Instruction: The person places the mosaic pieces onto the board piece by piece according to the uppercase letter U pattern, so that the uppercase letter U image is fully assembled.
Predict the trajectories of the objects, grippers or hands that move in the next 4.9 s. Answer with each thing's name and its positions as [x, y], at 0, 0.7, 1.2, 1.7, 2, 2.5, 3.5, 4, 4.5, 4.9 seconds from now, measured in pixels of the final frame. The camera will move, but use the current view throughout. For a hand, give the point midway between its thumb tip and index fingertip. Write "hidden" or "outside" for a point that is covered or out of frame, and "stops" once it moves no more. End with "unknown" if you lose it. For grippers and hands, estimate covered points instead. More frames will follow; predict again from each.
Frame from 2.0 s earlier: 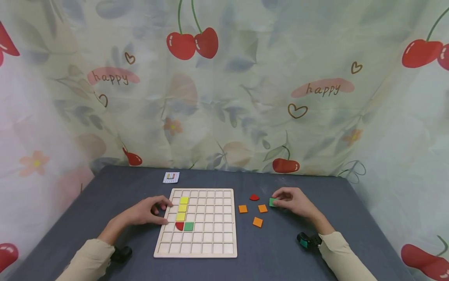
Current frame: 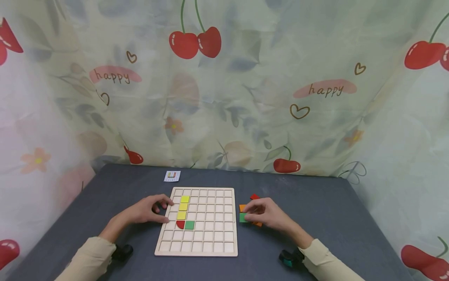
green square tile: [243, 218] [226, 218] [215, 220] [205, 222] [202, 224] stops
right hand: [243, 212] [227, 213] [215, 215] [206, 217] [202, 218] [200, 220] [200, 221] [204, 218] [218, 213] [230, 210]

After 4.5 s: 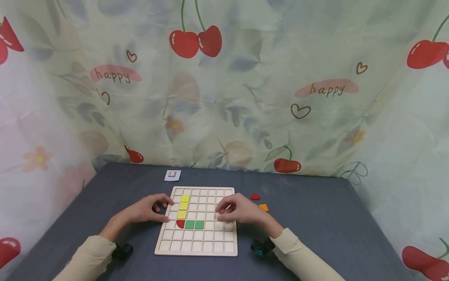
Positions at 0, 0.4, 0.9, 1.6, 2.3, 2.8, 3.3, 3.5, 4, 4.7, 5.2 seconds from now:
right hand: [218, 213] [230, 210] [246, 198] [252, 194] [252, 194] [252, 195] [253, 195] [253, 195] [256, 196] [258, 194] [256, 198]

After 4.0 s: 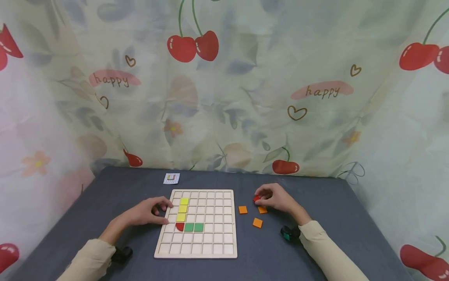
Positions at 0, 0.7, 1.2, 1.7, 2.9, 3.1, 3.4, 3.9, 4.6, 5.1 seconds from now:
red quarter-circle tile: [257, 199] [260, 204] [256, 203] [252, 204] [230, 219] [226, 222] [218, 225] [210, 227] stops
right hand: [255, 197] [257, 196] [255, 199] [251, 202] [232, 214] [227, 217] [219, 219] [211, 221] stops

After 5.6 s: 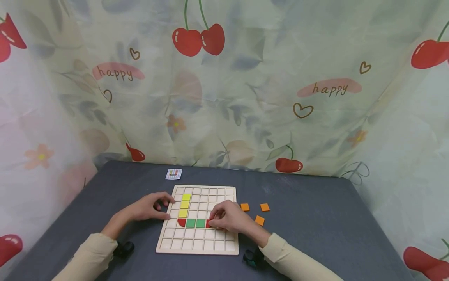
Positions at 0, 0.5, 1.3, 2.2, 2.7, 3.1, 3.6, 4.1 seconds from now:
right hand: [210, 219] [211, 220] [210, 219] [220, 214] [238, 207] [251, 209] [256, 213] [255, 217]

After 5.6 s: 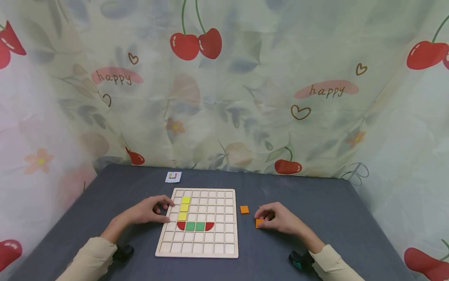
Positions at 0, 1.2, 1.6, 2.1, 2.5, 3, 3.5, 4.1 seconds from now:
orange square tile: [260, 223] [252, 218] [243, 216] [231, 214] [224, 214] [216, 214] [212, 213] [210, 217]
right hand: [256, 219] [250, 212] [242, 210] [230, 208] [223, 209] [216, 209] [211, 208] [210, 211]

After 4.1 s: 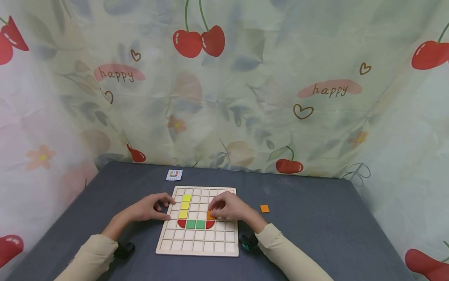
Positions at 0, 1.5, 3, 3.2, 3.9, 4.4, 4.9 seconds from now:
right hand: [211, 210] [215, 207] [253, 206] [257, 204] [255, 199] [258, 202] [260, 205]

